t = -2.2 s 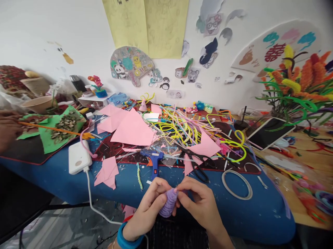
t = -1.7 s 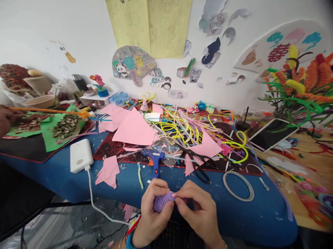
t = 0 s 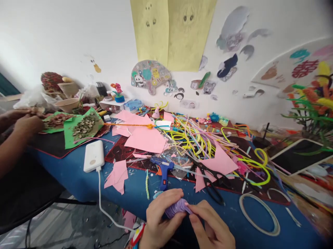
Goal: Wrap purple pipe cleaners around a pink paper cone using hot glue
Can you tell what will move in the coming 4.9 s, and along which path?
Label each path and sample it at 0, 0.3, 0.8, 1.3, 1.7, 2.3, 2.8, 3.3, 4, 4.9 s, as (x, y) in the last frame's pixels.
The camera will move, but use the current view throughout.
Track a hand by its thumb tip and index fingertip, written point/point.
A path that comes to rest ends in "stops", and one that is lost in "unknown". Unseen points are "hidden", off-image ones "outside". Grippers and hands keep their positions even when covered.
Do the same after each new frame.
purple pipe-cleaner-wrapped cone: (177, 207) (178, 205) (180, 207) (182, 213) (184, 211) (185, 212) (182, 210) (184, 221) (183, 214) (183, 220)
left hand: (183, 212)/(181, 197) (182, 210)/(182, 198) (184, 213)/(182, 203) (181, 210)/(185, 210) (191, 227)/(186, 204) (189, 223)/(187, 203) (186, 213)/(187, 206) (182, 209)/(191, 222) (182, 215)/(189, 213) (187, 248)/(188, 197)
right hand: (188, 213)/(185, 208) (190, 208)/(186, 206) (193, 203)/(189, 208) (192, 208)/(189, 214) (195, 205)/(194, 214) (199, 208)/(196, 214) (198, 214)/(195, 217) (204, 220)/(196, 223) (204, 223)/(196, 223) (206, 223)/(202, 229)

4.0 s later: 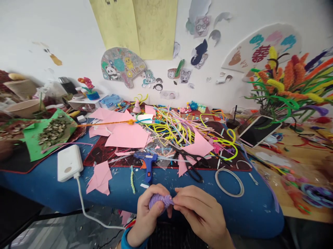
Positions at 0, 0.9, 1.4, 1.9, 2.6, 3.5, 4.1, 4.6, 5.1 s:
purple pipe-cleaner-wrapped cone: (160, 201) (160, 207) (163, 205) (158, 211) (155, 229) (156, 215) (159, 214) (161, 212) (159, 200)
left hand: (161, 202)/(168, 198) (163, 229)/(167, 185) (125, 183)/(132, 201) (168, 209)/(163, 200) (156, 222)/(163, 213) (161, 222)/(158, 205) (165, 223)/(161, 207) (164, 218)/(161, 207) (152, 206)/(156, 195)
right hand: (177, 204)/(172, 206) (179, 203)/(176, 210) (178, 205)/(174, 210) (171, 213)/(170, 212) (170, 213)/(165, 218) (168, 213)/(167, 208) (166, 205)/(165, 208) (165, 205)/(164, 206) (164, 208)/(161, 192)

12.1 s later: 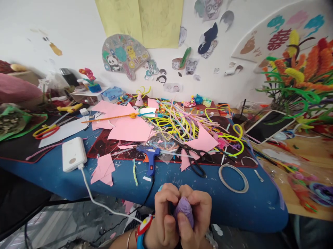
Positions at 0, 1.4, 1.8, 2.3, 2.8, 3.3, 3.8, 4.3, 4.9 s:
purple pipe-cleaner-wrapped cone: (184, 211) (174, 197) (172, 199) (175, 210) (175, 214) (176, 218) (178, 221) (173, 201) (168, 201)
left hand: (167, 221)/(178, 205) (175, 202)/(178, 190) (179, 203)/(182, 197) (180, 204)/(184, 204) (178, 205)/(186, 206) (177, 205)/(186, 213) (181, 202)/(188, 213) (176, 202)/(184, 201) (172, 187)/(171, 212)
right hand: (183, 209)/(187, 206) (183, 196)/(179, 194) (183, 198)/(179, 194) (186, 207)/(181, 201) (186, 211)/(181, 206) (187, 219)/(185, 213) (190, 221)/(188, 210) (184, 199)/(181, 194) (179, 205)/(182, 198)

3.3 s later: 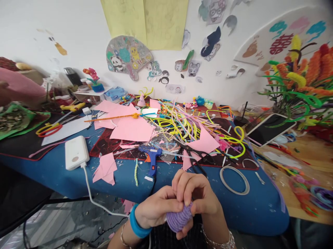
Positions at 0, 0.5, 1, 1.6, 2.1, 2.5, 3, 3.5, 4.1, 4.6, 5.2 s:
purple pipe-cleaner-wrapped cone: (179, 217) (182, 220) (176, 200) (171, 200) (166, 197) (165, 199) (166, 200) (166, 180) (165, 189) (168, 185) (148, 178)
crumpled white tissue: hidden hidden hidden hidden hidden hidden hidden hidden hidden (176, 197) (222, 181)
left hand: (180, 204)/(188, 212) (184, 202)/(190, 213) (179, 201)/(187, 201) (174, 187)/(173, 211) (168, 184)/(165, 208) (166, 187)/(165, 211) (167, 186)/(170, 207) (173, 180)/(171, 176) (160, 170)/(164, 177) (161, 175)/(165, 174) (142, 167)/(148, 168)
right hand: (190, 218)/(188, 212) (194, 219)/(191, 209) (188, 198)/(185, 194) (183, 204)/(186, 197) (171, 196)/(178, 193) (178, 195)/(177, 201) (193, 166)/(191, 178) (167, 190)/(164, 177) (166, 194)/(165, 182) (177, 194)/(166, 183) (212, 185)/(217, 183)

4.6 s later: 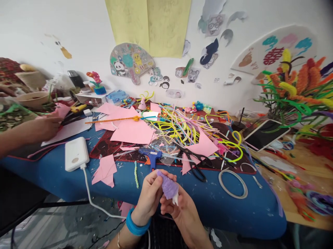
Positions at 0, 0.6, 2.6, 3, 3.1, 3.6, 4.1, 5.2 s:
purple pipe-cleaner-wrapped cone: (169, 187) (150, 180) (210, 163) (199, 165) (199, 166) (193, 180) (187, 175) (177, 149)
crumpled white tissue: (175, 200) (221, 184) (185, 130) stops
left hand: (162, 176)/(166, 176) (144, 168)/(149, 170) unknown
right hand: (178, 195)/(167, 185) (211, 186)/(216, 185) (210, 167)/(203, 177) (199, 171)/(192, 174) (199, 171)/(192, 176) (195, 176)/(188, 187) (188, 171)/(182, 182) (185, 153)/(184, 151)

